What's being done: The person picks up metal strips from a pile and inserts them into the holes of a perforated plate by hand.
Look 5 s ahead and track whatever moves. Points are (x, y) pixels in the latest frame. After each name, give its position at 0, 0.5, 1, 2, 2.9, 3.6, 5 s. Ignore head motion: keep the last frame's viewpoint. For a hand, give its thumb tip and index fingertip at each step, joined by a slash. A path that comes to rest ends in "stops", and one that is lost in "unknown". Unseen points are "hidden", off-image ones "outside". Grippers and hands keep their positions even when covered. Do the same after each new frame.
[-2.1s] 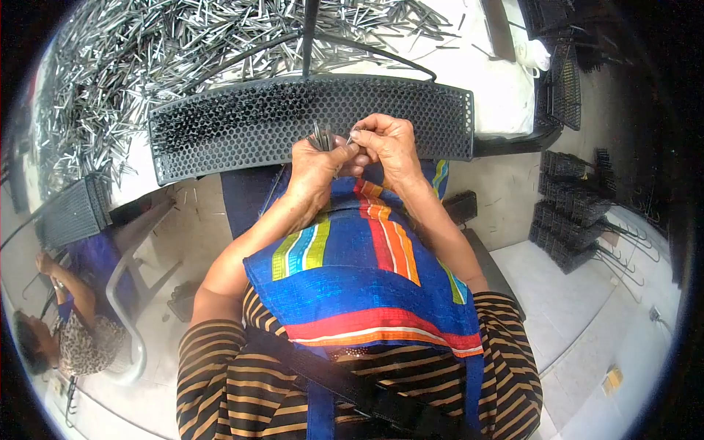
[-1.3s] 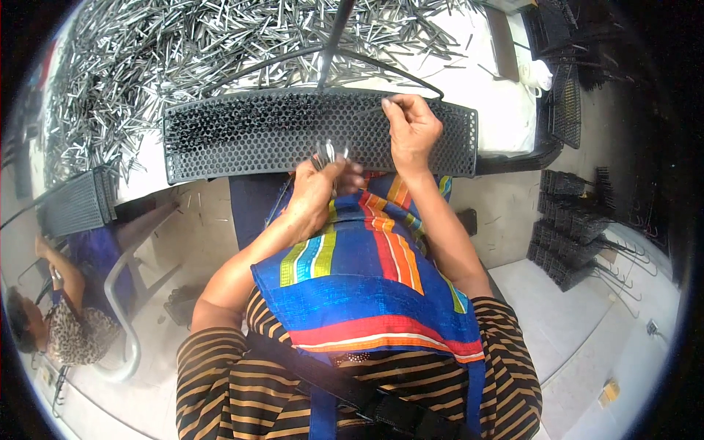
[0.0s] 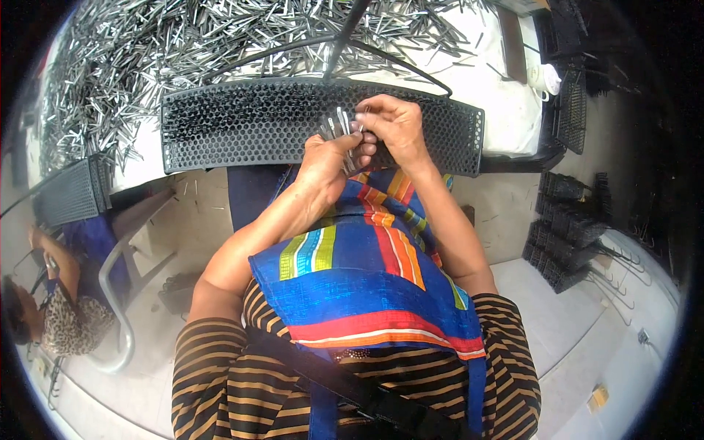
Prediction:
bundle of metal strips: (339, 125) (345, 123) (353, 125) (347, 134) (364, 124) (371, 125) (380, 129)
single metal strip: hidden hidden (369, 132) (388, 114) hidden hidden hidden
left hand: (358, 135)/(363, 129) (358, 134)/(365, 126) (368, 137)/(379, 140) (364, 138)/(369, 139) (377, 131)/(385, 132) (383, 131)/(394, 136) (392, 136)/(402, 140)
right hand: (361, 117)/(358, 111) (377, 93)/(382, 87) (373, 125)/(370, 121) (400, 107)/(399, 104) (383, 117)/(382, 112) (397, 112)/(398, 107) (411, 115)/(414, 109)

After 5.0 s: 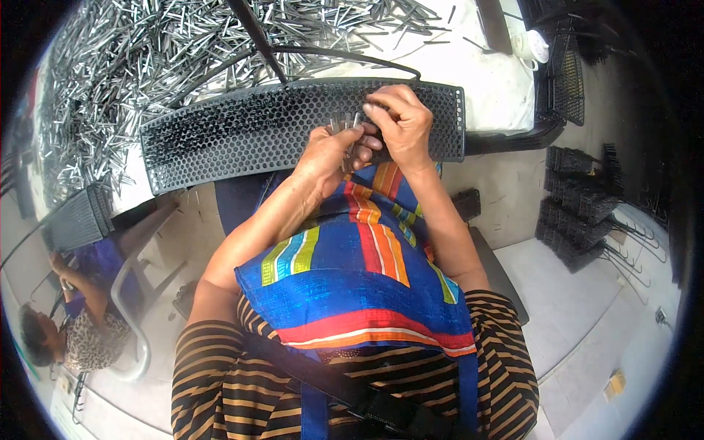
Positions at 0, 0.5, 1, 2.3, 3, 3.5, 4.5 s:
bundle of metal strips: (345, 124) (344, 126) (351, 123) (356, 121) (346, 134) (340, 145) (359, 125)
single metal strip: hidden hidden hidden hidden (358, 134) (382, 130) hidden
left hand: (359, 130)/(371, 132) (365, 134)/(373, 139) (367, 128)/(376, 136) (366, 135)/(376, 130) (359, 139)/(373, 138) (356, 147)/(363, 153) (370, 127)/(383, 130)
right hand: (375, 105)/(377, 98) (393, 95)/(394, 94) (369, 112)/(369, 108) (381, 84)/(386, 79) (366, 124)/(364, 124) (402, 117)/(402, 117) (399, 85)/(401, 79)

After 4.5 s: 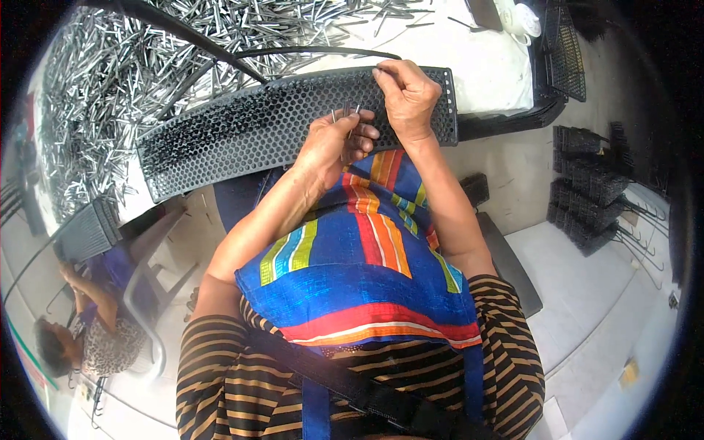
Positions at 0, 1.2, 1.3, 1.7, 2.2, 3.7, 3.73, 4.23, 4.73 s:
bundle of metal strips: (345, 117) (374, 113) (374, 112) (360, 116) (358, 115) (371, 115) stops
single metal strip: hidden hidden hidden hidden hidden hidden hidden (376, 108) (393, 98)
left hand: (356, 117)/(370, 119) (374, 113)/(385, 116) (376, 112)/(389, 118) (373, 117)/(386, 129) (371, 114)/(385, 127) (369, 125)/(376, 119) (369, 125)/(376, 119) (371, 119)/(375, 116) (378, 115)/(383, 120)
right hand: (380, 73)/(382, 66) (387, 81)/(389, 74) (392, 84)/(396, 77) (380, 113)/(375, 115) (381, 102)/(380, 104) (397, 78)/(400, 75) (397, 78)/(399, 74) (393, 82)/(395, 78) (405, 90)/(406, 87)

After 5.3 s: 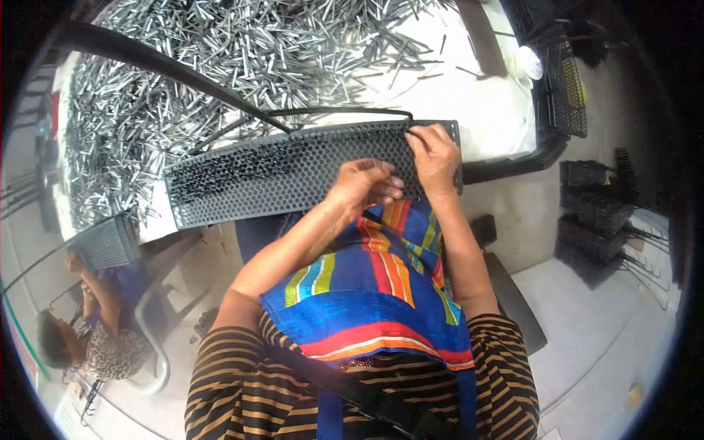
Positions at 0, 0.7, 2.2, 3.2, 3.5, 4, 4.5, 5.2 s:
bundle of metal strips: hidden hidden hidden outside outside (266, 2) (258, 18) (264, 18)
left hand: (385, 170)/(392, 170) (207, 164)/(210, 150) outside (268, 6)/outside outside outside outside outside
right hand: (412, 135)/(415, 130) (415, 134)/(418, 132) (417, 151)/(422, 142) (418, 144)/(423, 139) (429, 138)/(433, 135) outside/(286, 1) outside outside/(268, 7)

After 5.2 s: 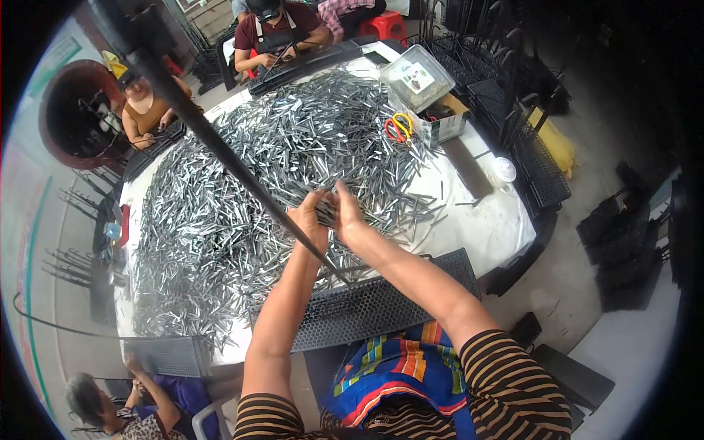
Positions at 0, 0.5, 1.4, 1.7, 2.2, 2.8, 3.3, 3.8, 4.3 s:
bundle of metal strips: (324, 207) (318, 222) (378, 352) (367, 359) (380, 352) (364, 345) (366, 346) (370, 338) (380, 338)
left hand: (320, 193)/(318, 190) (313, 227)/(310, 227) (394, 366)/(394, 345) (388, 373)/(390, 351) (385, 370)/(388, 362) (377, 351)/(377, 345) (380, 352)/(382, 346) (385, 345)/(386, 339) (391, 344)/(389, 335)
right hand: (336, 183)/(325, 197) (328, 208)/(333, 203) (368, 343)/(359, 343) (353, 357)/(346, 354) (375, 320)/(367, 326) (378, 342)/(374, 339) (378, 344)/(378, 346) (386, 335)/(386, 335) (437, 262)/(441, 258)

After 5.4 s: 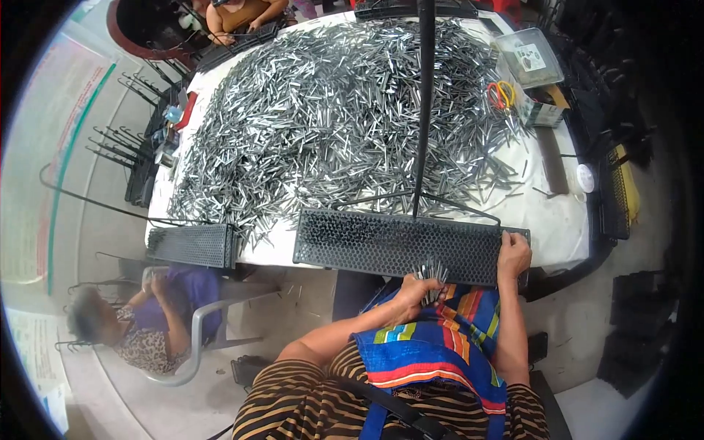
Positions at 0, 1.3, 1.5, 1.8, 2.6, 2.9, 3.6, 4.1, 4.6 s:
bundle of metal strips: (432, 275) (426, 277) (420, 276) (418, 274) (409, 266) (410, 265) (411, 265) (409, 263) (408, 260)
left hand: (442, 285)/(442, 283) (439, 286)/(441, 280) (433, 285)/(435, 280) (429, 285)/(432, 278) (423, 278)/(422, 274) (423, 278)/(423, 274) (423, 277)/(423, 272) (422, 274)/(422, 268) (423, 269)/(424, 264)
right hand: (506, 233)/(509, 240) (437, 277)/(437, 275) (433, 275)/(432, 274) (432, 270)/(431, 269) (438, 229)/(440, 225) (439, 228)/(440, 225) (429, 231)/(429, 226) (430, 237)/(427, 229) (436, 247)/(437, 245)

